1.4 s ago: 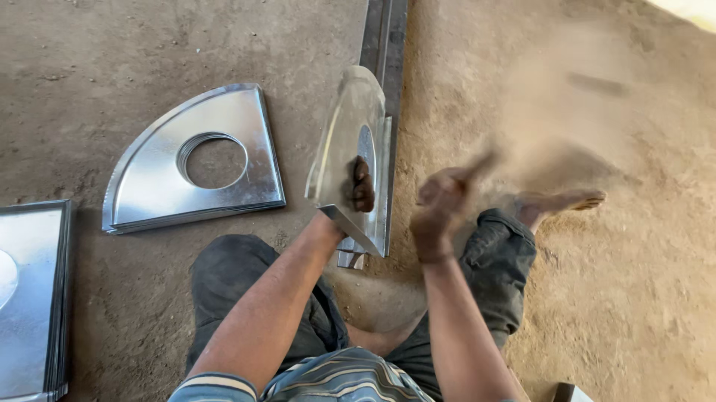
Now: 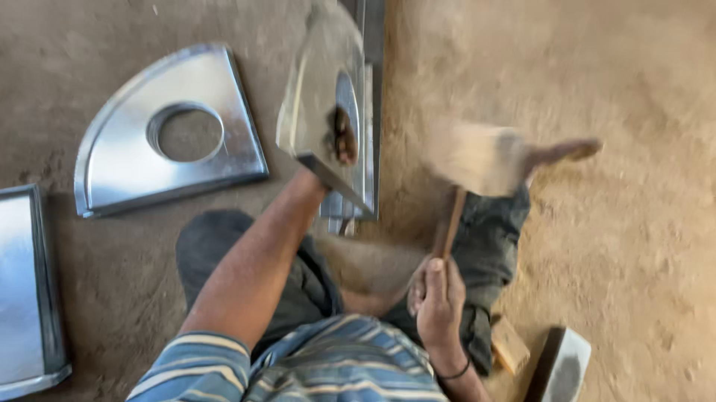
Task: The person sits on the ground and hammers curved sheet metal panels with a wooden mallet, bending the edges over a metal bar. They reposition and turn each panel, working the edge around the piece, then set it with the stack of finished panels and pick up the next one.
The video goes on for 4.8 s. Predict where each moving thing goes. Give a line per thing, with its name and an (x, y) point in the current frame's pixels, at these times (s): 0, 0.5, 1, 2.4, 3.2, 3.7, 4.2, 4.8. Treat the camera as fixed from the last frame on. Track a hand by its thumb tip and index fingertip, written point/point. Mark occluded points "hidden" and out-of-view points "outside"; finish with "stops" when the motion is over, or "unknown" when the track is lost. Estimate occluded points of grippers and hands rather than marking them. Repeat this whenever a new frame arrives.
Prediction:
wooden mallet with dark handle: (472, 170) (398, 199) (464, 151) (415, 60) (431, 90) (396, 154) (394, 192) (391, 251)
quarter-circle sheet metal panel with hole: (328, 112) (335, 107) (331, 130) (331, 152) (334, 127) (337, 101) (333, 97) (346, 101)
left hand: (333, 110)/(339, 127) (335, 114)/(343, 132) (320, 135)/(341, 143) (318, 164)/(342, 177) (320, 137)/(342, 142) (332, 111)/(344, 128) (327, 103)/(343, 121) (348, 104)/(359, 119)
right hand: (425, 263)/(412, 273) (415, 276)/(406, 286) (419, 242)/(408, 252) (400, 141)/(392, 156) (405, 188)/(395, 194) (399, 235)/(398, 252) (403, 268)/(402, 280) (403, 280)/(408, 263)

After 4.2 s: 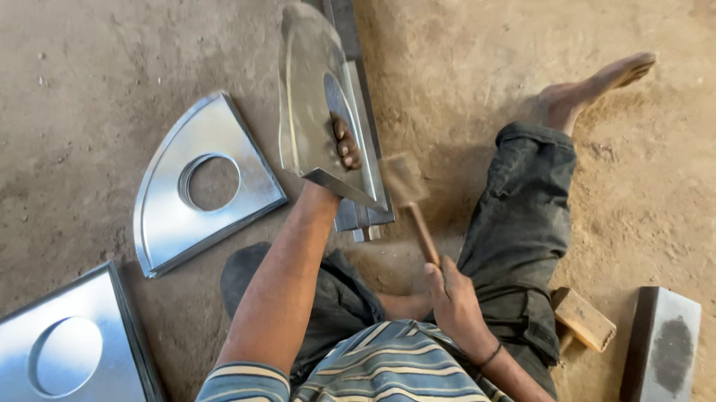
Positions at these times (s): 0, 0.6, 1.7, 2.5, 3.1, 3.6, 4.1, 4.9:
wooden mallet with dark handle: (406, 188) (416, 250) (413, 252) (420, 242) (424, 237) (459, 115) outside (536, 85)
quarter-circle sheet metal panel with hole: (321, 112) (336, 110) (345, 111) (325, 104) (308, 121) (311, 111) (312, 99) (314, 98)
left hand: (318, 118)/(338, 131) (339, 113)/(354, 124) (343, 115)/(353, 130) (297, 84)/(329, 103) (333, 177)/(334, 157) (328, 159)/(331, 141) (337, 149)/(338, 138) (332, 126)/(336, 124)
right hand: (434, 264)/(437, 276) (433, 278)/(437, 258) (310, 188)/(307, 177) (330, 202)/(326, 191) (451, 264)/(446, 254) (472, 225)/(453, 228) (418, 118)/(410, 134) (450, 201)/(438, 217)

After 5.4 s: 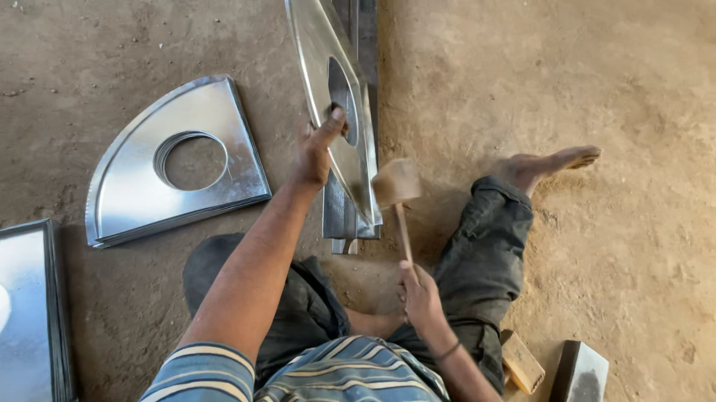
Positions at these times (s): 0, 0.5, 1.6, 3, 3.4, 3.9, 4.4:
wooden mallet with dark handle: (396, 190) (472, 213) (394, 160) (430, 195) (412, 166) (455, 186) (437, 179)
quarter-circle sheet metal panel with hole: (335, 95) (341, 116) (359, 116) (288, 207) (290, 210) (291, 209) (290, 202)
left hand: (338, 114)/(342, 120) (342, 111)/(342, 110) (376, 154)/(351, 115) (237, 200)/(217, 197) (245, 200)/(227, 193) (243, 198)/(229, 193) (242, 194)/(229, 188)
right hand: (420, 258)/(410, 275) (430, 289)/(420, 302) (407, 235)/(399, 250) (425, 250)/(423, 254) (398, 221)/(407, 226) (407, 225)/(413, 231) (402, 232)/(408, 237)

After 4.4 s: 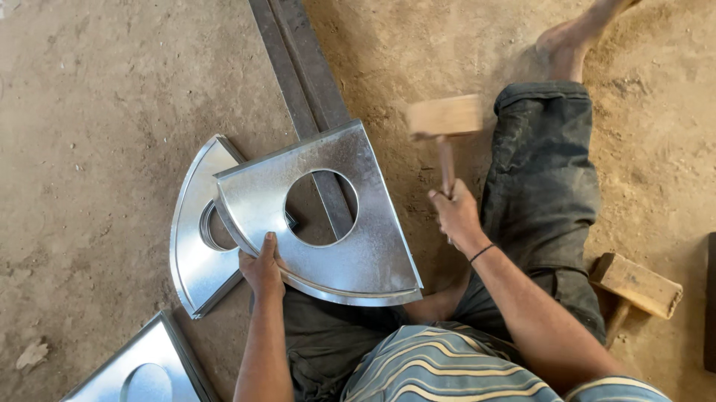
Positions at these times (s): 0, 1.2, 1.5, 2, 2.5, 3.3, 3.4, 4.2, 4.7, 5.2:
wooden mallet with dark handle: (443, 125) (477, 172) (461, 208) (523, 191) (455, 216) (475, 210) (487, 208) (454, 228) (515, 198) (479, 191)
quarter-circle sheet metal panel with hole: (314, 219) (306, 205) (304, 202) (304, 199) (305, 201) (326, 188) (333, 192) (310, 196) (310, 197) (317, 213)
left hand: (268, 235)/(259, 233) (262, 229)/(256, 228) (257, 230)/(253, 227) (255, 229)/(252, 229) (255, 233)/(251, 228) (322, 254)/(316, 246) (321, 259)/(319, 254) (255, 244)/(251, 252) (254, 243)/(247, 262) (261, 252)/(247, 279)
right hand: (431, 198)/(440, 200) (471, 256)/(484, 256) (474, 285)/(488, 283) (493, 285)/(507, 289) (464, 297)/(480, 295) (467, 283)/(474, 287) (472, 280)/(480, 284) (476, 306)/(483, 304) (488, 288)/(501, 288) (471, 277)/(488, 278)

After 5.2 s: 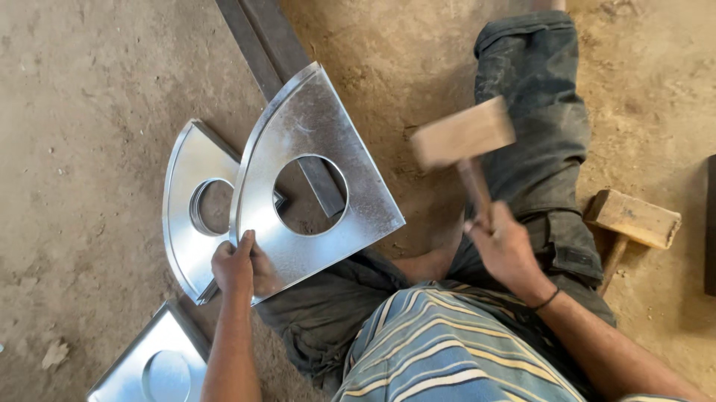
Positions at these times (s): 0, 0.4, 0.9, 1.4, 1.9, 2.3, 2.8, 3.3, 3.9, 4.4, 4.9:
wooden mallet with dark handle: (464, 143) (459, 129) (448, 100) (404, 96) (386, 82) (398, 83) (419, 169) (494, 155) (405, 166) (344, 143) (340, 147)
quarter-circle sheet metal panel with hole: (304, 188) (308, 194) (315, 201) (317, 203) (321, 207) (312, 201) (301, 182) (297, 182) (239, 188) (247, 189) (246, 187)
left hand: (253, 232)/(243, 261) (250, 241)/(242, 269) (255, 246)/(250, 272) (259, 249)/(254, 266) (259, 248)/(251, 272) (255, 244)/(251, 269) (248, 230)/(249, 248) (240, 230)/(245, 243) (201, 261)/(210, 278) (209, 258)/(218, 277) (208, 258)/(214, 275)
right hand: (464, 232)/(482, 231) (454, 217)/(468, 218) (435, 187)/(451, 188) (414, 167)/(429, 165) (406, 152)/(418, 151) (407, 164)/(420, 164) (446, 237)/(463, 233) (475, 250)/(488, 254) (471, 253)/(459, 210) (426, 218)/(403, 182) (419, 222)/(395, 187)

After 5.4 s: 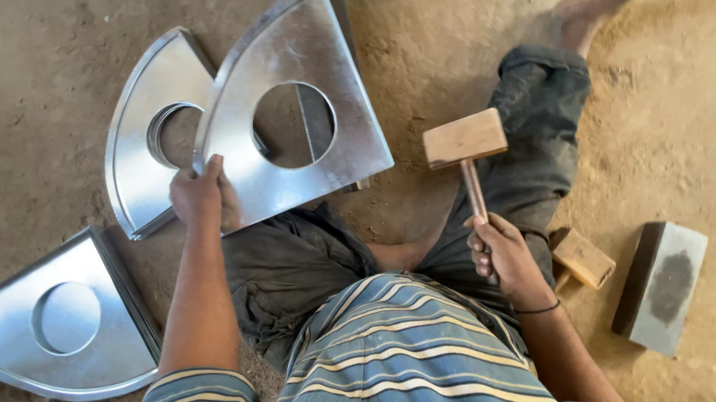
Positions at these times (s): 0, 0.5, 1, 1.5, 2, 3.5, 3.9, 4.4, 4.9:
wooden mallet with dark handle: (465, 147) (455, 149) (444, 172) (436, 149) (445, 160) (441, 167) stops
quarter-circle sheet metal panel with hole: (285, 118) (280, 122) (303, 116) (254, 106) (37, 339) (53, 310) stops
quarter-circle sheet metal panel with hole: (166, 134) (166, 134) (166, 134) (166, 134) (166, 134) (178, 126) stops
left hand: (218, 159)/(209, 182) (202, 160)/(201, 177) (230, 171)/(228, 189) (188, 191)/(199, 199) (106, 377)/(123, 380) (221, 187)/(204, 166) (212, 180)/(199, 163) (201, 170)/(198, 160) (216, 171)/(198, 165)
right hand: (478, 220)/(470, 227) (455, 228)/(454, 236) (414, 225)/(415, 229) (431, 211)/(437, 218) (440, 209)/(443, 214) (427, 218)/(426, 224) stops

